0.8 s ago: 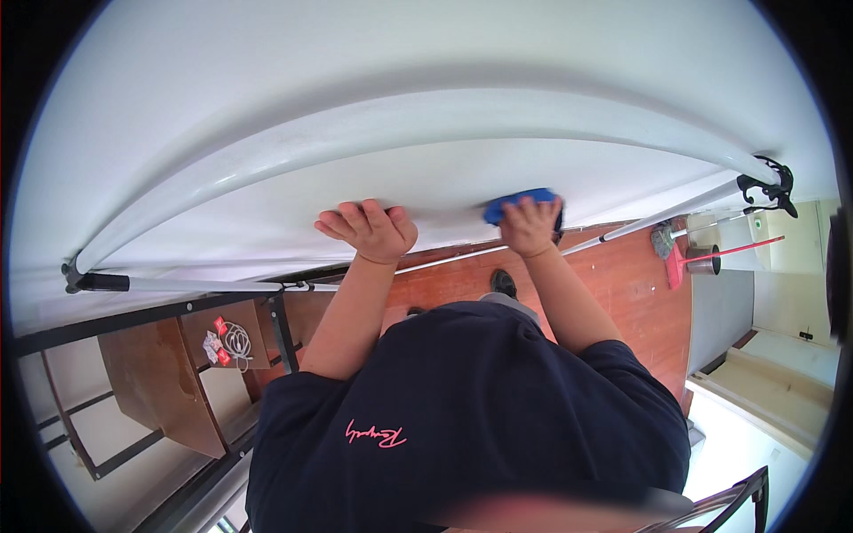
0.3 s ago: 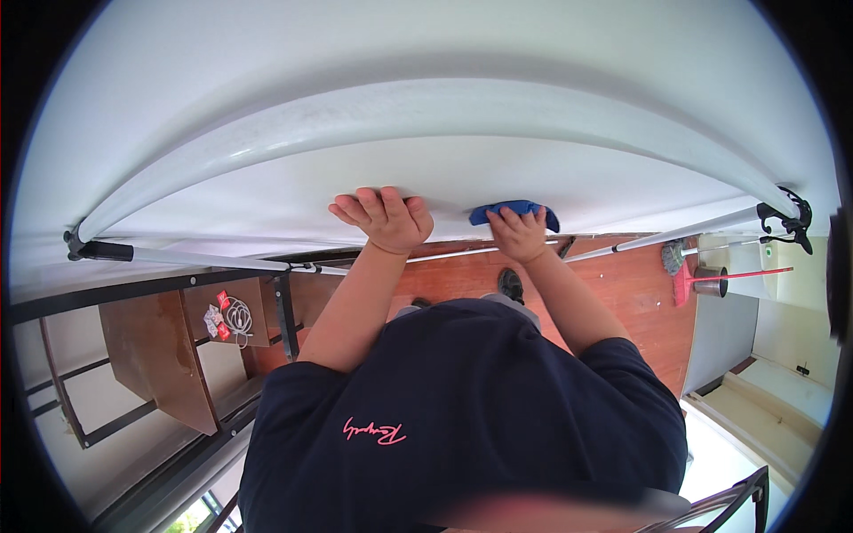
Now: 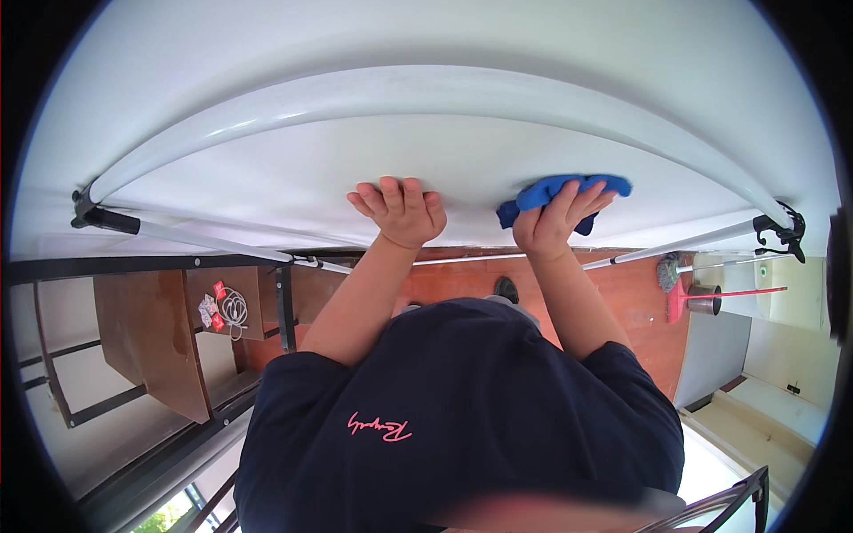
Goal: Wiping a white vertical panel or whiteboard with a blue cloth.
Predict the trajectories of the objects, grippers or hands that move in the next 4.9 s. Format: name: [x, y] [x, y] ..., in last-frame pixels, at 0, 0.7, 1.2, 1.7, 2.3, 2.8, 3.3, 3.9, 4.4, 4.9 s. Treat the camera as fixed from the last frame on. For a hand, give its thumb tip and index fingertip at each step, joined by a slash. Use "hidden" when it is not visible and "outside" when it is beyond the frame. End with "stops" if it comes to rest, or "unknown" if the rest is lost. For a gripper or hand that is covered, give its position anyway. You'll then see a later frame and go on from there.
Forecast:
blue cloth: [560, 199] [462, 155] [451, 148] [447, 159] [433, 146] [408, 151] [413, 154] [455, 160] [426, 155] [390, 179]
left hand: [429, 196]/[406, 176] [475, 231]/[465, 185] [494, 144]/[445, 92] [481, 170]/[425, 132] [491, 153]/[441, 108] [490, 157]/[405, 101] [492, 144]/[419, 95] [497, 153]/[482, 105] [467, 151]/[411, 106] [403, 170]/[337, 154]
right hand: [527, 197]/[553, 173] [441, 232]/[463, 139] [531, 174]/[560, 111] [513, 164]/[531, 120] [537, 194]/[539, 127] [524, 191]/[532, 129] [519, 181]/[530, 130] [530, 165]/[528, 133] [524, 161]/[538, 126] [520, 167]/[534, 131]

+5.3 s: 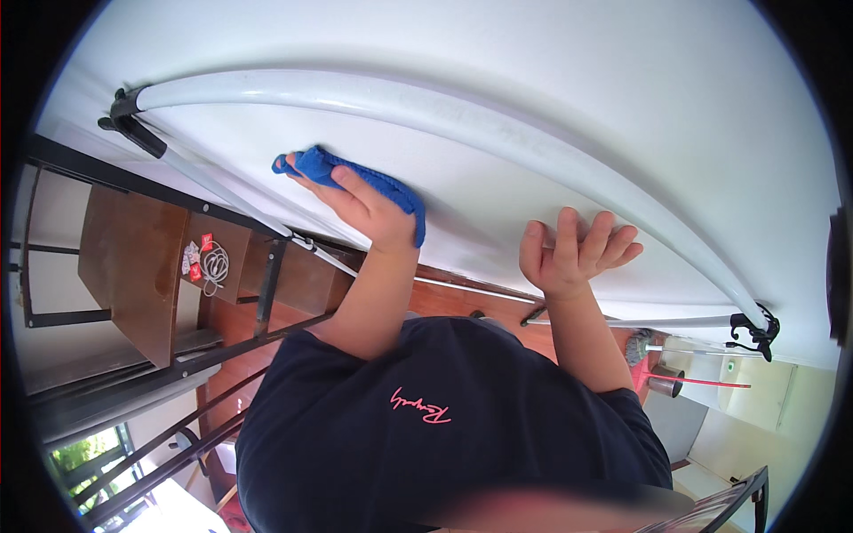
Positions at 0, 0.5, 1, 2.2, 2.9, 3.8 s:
blue cloth: [360, 188] [378, 205] [424, 225] [280, 157] [284, 144] [301, 172]
left hand: [353, 171]/[309, 155] [392, 195]/[348, 174] [441, 225]/[414, 200] [309, 142]/[255, 121] [312, 133]/[256, 101] [348, 171]/[305, 134]
right hand: [541, 224]/[568, 199] [525, 230]/[537, 210] [525, 235]/[529, 214] [434, 170]/[431, 134] [411, 168]/[425, 131] [418, 168]/[432, 131]

